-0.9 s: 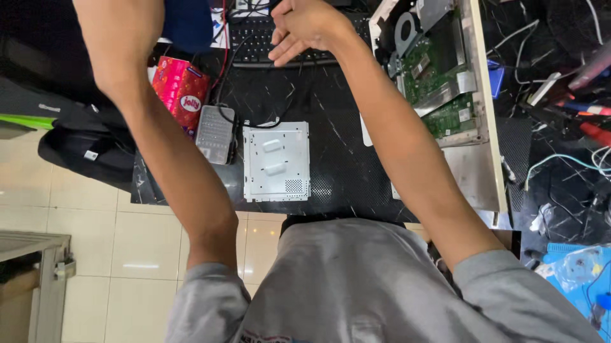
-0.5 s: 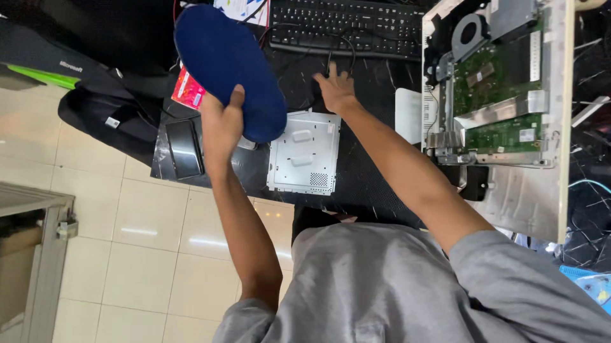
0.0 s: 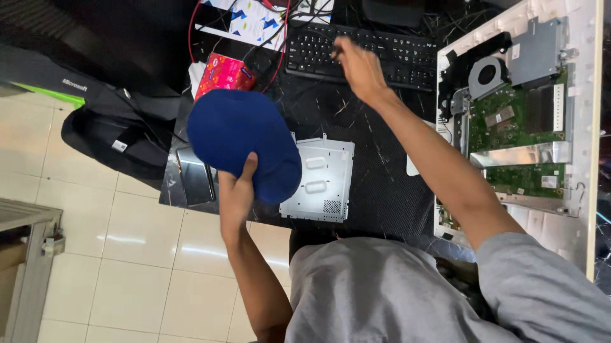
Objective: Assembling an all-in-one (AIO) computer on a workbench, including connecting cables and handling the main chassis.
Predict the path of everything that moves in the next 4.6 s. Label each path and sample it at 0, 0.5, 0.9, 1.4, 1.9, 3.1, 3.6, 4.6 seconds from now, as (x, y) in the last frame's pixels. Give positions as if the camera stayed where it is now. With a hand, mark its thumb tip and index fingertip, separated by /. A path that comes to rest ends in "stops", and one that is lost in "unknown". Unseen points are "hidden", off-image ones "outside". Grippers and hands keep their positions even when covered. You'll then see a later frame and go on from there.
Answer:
blue mouse pad with wrist rest: (244, 143) (245, 153) (292, 156) (500, 211) outside (517, 271) (529, 260) (460, 216)
black looped cable: (323, 33) (313, 32) (307, 31) (307, 31) hidden hidden hidden hidden
left hand: (254, 153)/(249, 146) (254, 167)/(246, 152) (293, 168)/(278, 154) (467, 234)/(450, 197) outside/(600, 296) (491, 283)/(482, 269) (502, 272)/(489, 273) (447, 223)/(433, 213)

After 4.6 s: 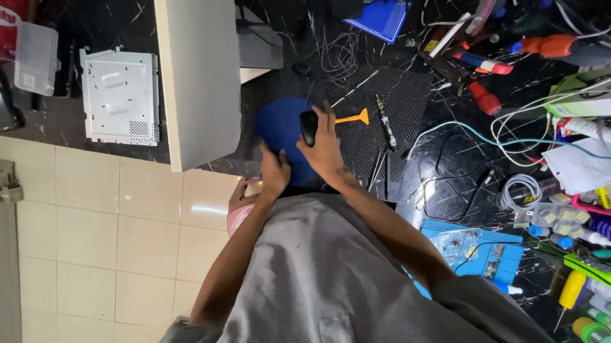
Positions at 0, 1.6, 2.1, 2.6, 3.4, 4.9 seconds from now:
orange plastic scraper: (353, 118) (353, 118) (353, 118) (353, 118) (370, 123) (351, 139)
left hand: (281, 149)/(267, 138) (222, 149)/(234, 132) (227, 148)/(234, 132) (244, 145)/(255, 131) (339, 109)/(345, 97) (319, 139)/(318, 125)
right hand: (301, 136)/(313, 104) (221, 168)/(231, 137) (248, 170)/(250, 134) (336, 137)/(333, 115) (372, 132)/(380, 132) (327, 138)/(327, 127)

